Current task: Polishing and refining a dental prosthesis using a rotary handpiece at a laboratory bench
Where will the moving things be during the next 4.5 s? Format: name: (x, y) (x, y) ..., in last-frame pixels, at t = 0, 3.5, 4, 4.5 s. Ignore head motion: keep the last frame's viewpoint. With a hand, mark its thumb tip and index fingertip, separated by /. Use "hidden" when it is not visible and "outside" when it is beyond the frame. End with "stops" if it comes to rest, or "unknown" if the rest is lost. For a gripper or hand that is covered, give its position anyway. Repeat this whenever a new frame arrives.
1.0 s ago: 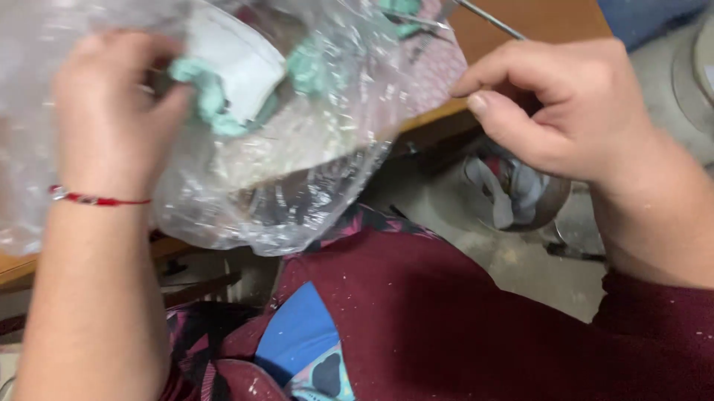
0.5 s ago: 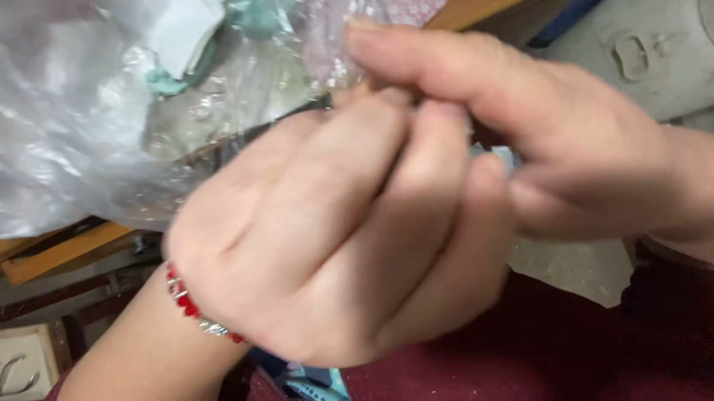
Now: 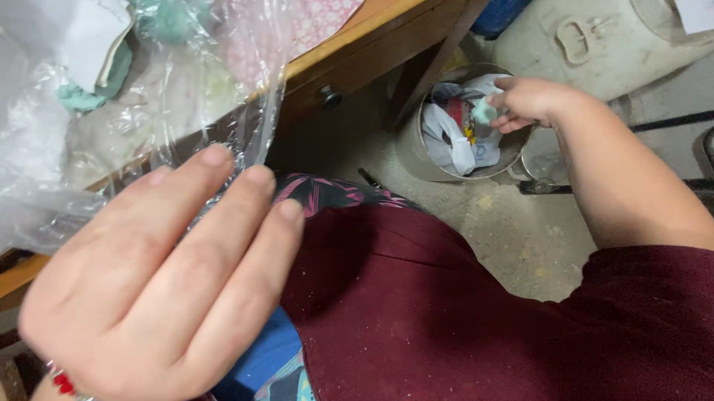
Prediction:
clear plastic bag: (123, 106) outside outside outside
left hand: (288, 198)/(293, 201) outside (46, 192)/outside outside

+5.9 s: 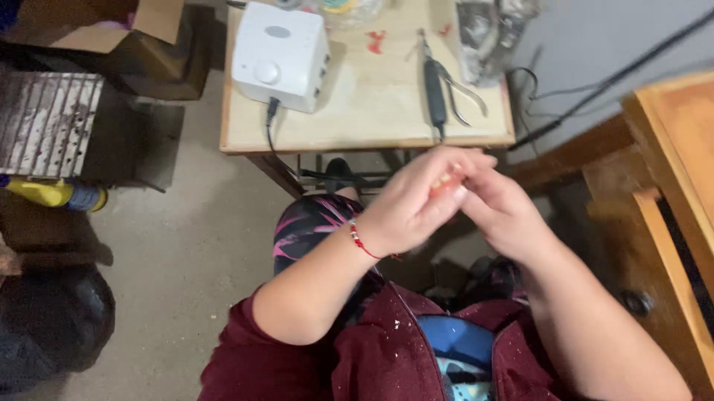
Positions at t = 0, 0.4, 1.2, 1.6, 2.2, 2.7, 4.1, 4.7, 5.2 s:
pink partial denture: (446, 184) (453, 186) (474, 191) (540, 248) (507, 239) (498, 240) (489, 240) (503, 254) (513, 241)
rotary handpiece with purple bur: (433, 87) (429, 67) (551, 190) (567, 241) (526, 238) (519, 240) (507, 239) (513, 246) (515, 242)
left hand: (466, 190)/(478, 172) (325, 134)/(320, 115) (489, 213)/(484, 167) (535, 262)/(547, 217) (512, 254)/(515, 218) (506, 256)/(510, 220) (497, 256)/(502, 222) (502, 285)/(503, 232) (498, 280)/(518, 227)
right hand: (460, 188)/(443, 175) (420, 98)/(441, 80) (513, 196)/(511, 188) (544, 240)/(543, 251) (504, 256)/(520, 243) (493, 254)/(520, 248) (490, 256)/(492, 243) (489, 264)/(489, 237) (498, 259)/(487, 237)

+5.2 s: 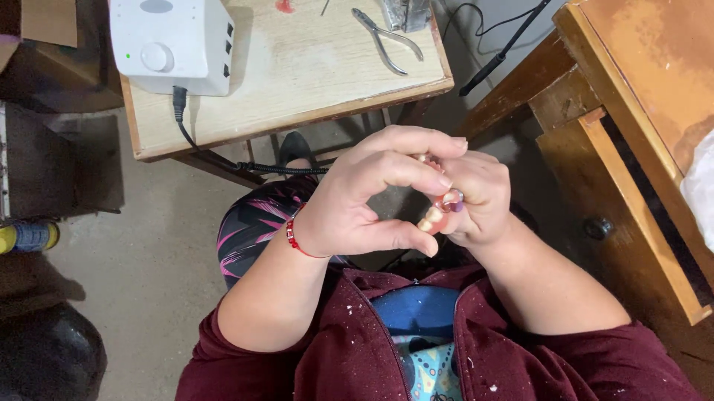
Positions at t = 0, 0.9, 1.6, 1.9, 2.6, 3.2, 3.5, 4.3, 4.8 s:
pink partial denture: (440, 206) (434, 215) (433, 208) (422, 199) (449, 139) (458, 161) (455, 162) (448, 162) (447, 163)
rotary handpiece with purple bur: (456, 200) (459, 203) (457, 205) (478, 195) (508, 179) (467, 189) stops
left hand: (433, 251)/(445, 187) (419, 257)/(441, 207) (423, 251)/(443, 203) (422, 222)/(428, 184) (438, 181)/(422, 126) (432, 199)/(440, 168) (429, 197)/(437, 172) (426, 196)/(430, 173) (425, 198)/(428, 173)
right hand: (439, 224)/(432, 199) (437, 226)/(432, 217) (436, 223)/(436, 208) (437, 221)/(447, 193) (450, 168)/(458, 168) (438, 218)/(447, 193) (438, 217)/(446, 193) (428, 210)/(444, 191) (429, 210)/(447, 190)

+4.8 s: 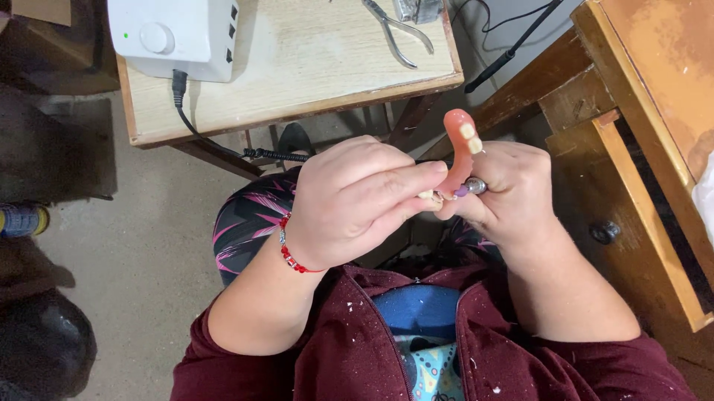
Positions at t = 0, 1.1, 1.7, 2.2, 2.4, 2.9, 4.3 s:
pink partial denture: (461, 160) (465, 166) (464, 153) (457, 150) (456, 150) (452, 146) (449, 140)
rotary handpiece with purple bur: (474, 186) (475, 191) (475, 180) (468, 177) (469, 177) (463, 175) (455, 167)
left hand: (436, 197)/(441, 171) (438, 204)/(444, 180) (445, 191)/(446, 167) (441, 186)/(441, 162) (443, 185)/(440, 163) (438, 180)/(436, 159) (437, 177)/(431, 153)
right hand: (436, 209)/(454, 189) (441, 216)/(452, 196) (450, 202)/(449, 192) (447, 193)/(442, 189) (447, 192)/(449, 191) (440, 186)/(435, 188) (445, 176)/(437, 197)

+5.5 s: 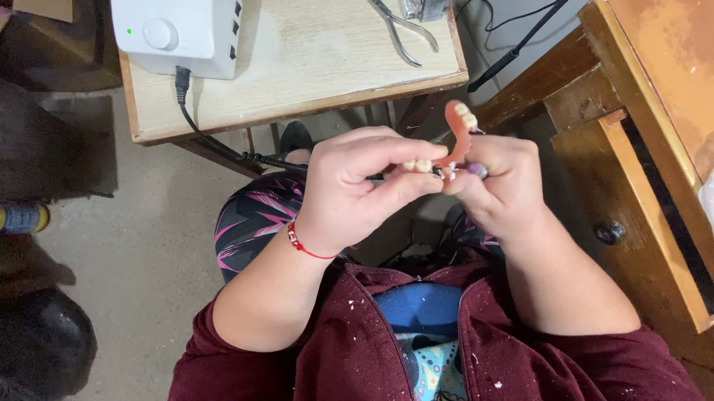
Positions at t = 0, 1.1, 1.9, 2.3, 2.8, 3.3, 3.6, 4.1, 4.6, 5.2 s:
pink partial denture: (459, 143) (468, 157) (471, 170) (468, 171) (474, 173) (480, 183) (478, 182) (459, 160) (468, 175) (445, 199)
rotary handpiece with purple bur: (477, 170) (481, 190) (479, 193) (476, 195) (480, 197) (485, 204) (482, 205) (526, 182) (537, 188) (459, 182)
left hand: (439, 181)/(441, 156) (444, 202)/(446, 172) (447, 208)/(452, 180) (446, 210)/(449, 183) (447, 210)/(454, 186) (455, 216)/(462, 191) (455, 218)/(458, 190) (436, 197)/(440, 175) (446, 199)/(424, 172) (423, 184)/(431, 147)
right hand: (450, 182)/(446, 174) (456, 201)/(454, 195) (452, 209)/(453, 198) (446, 210)/(453, 201) (454, 213)/(456, 203) (460, 220)/(465, 195) (457, 218)/(462, 196) (475, 194)/(472, 178) (455, 187)/(456, 172) (449, 183)/(454, 198)

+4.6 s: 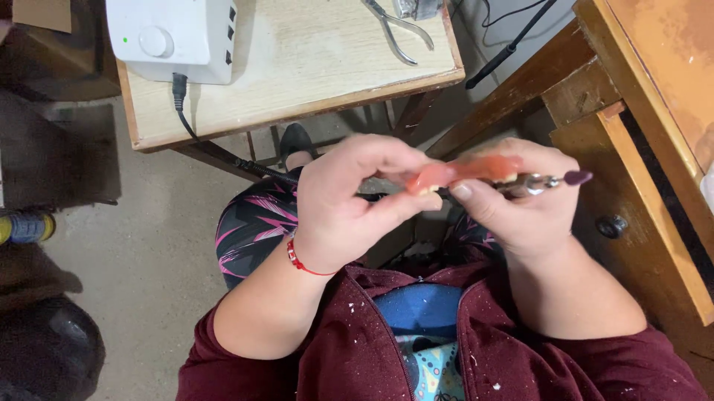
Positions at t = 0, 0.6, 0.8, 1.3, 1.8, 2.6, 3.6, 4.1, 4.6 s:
pink partial denture: (463, 173) (440, 198) (442, 205) (440, 206) stops
rotary handpiece with purple bur: (533, 184) (456, 180) (454, 182) (458, 187) (457, 188) (457, 191) (454, 190) (454, 191) (458, 186)
left hand: (441, 198)/(418, 172) (417, 183)/(425, 146) (426, 188)/(432, 154) (425, 182)/(432, 170) (426, 180)/(430, 177) (431, 179)/(434, 175) (425, 175)/(432, 173) (429, 175)/(436, 170) (432, 178)/(438, 178)
right hand: (451, 185)/(451, 171) (445, 182)/(451, 197) (441, 186)/(452, 203) (439, 196)/(451, 204) (432, 193)/(456, 199) (431, 191)/(461, 195) (420, 191)/(443, 198) (428, 193)/(455, 199) (444, 202)/(446, 201)

